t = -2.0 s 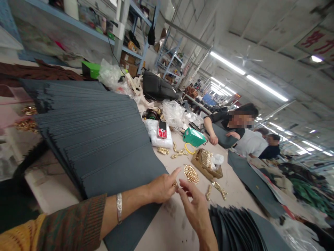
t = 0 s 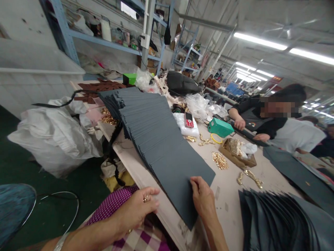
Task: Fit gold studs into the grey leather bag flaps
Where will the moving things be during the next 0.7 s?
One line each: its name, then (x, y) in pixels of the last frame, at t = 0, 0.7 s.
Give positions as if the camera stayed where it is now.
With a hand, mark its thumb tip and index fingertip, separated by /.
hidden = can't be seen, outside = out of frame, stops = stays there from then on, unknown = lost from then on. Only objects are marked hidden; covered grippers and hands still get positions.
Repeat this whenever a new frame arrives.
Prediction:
grey leather bag flap: (184, 178) (179, 185)
handful of gold studs: (147, 199) (143, 187)
left hand: (161, 199)/(160, 193) (161, 185)/(156, 193)

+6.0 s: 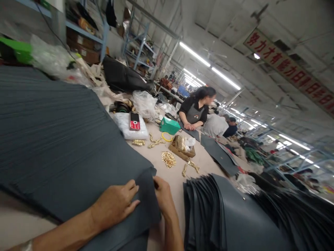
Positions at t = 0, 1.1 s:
grey leather bag flap: (135, 213) (116, 228)
left hand: (136, 199)/(140, 193) (131, 210)/(132, 201)
right hand: (155, 182)/(151, 179) (136, 188)/(136, 191)

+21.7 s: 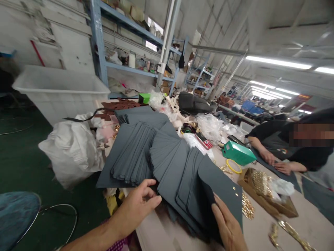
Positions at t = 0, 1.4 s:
left hand: (162, 197)/(158, 185) (204, 188)/(201, 186)

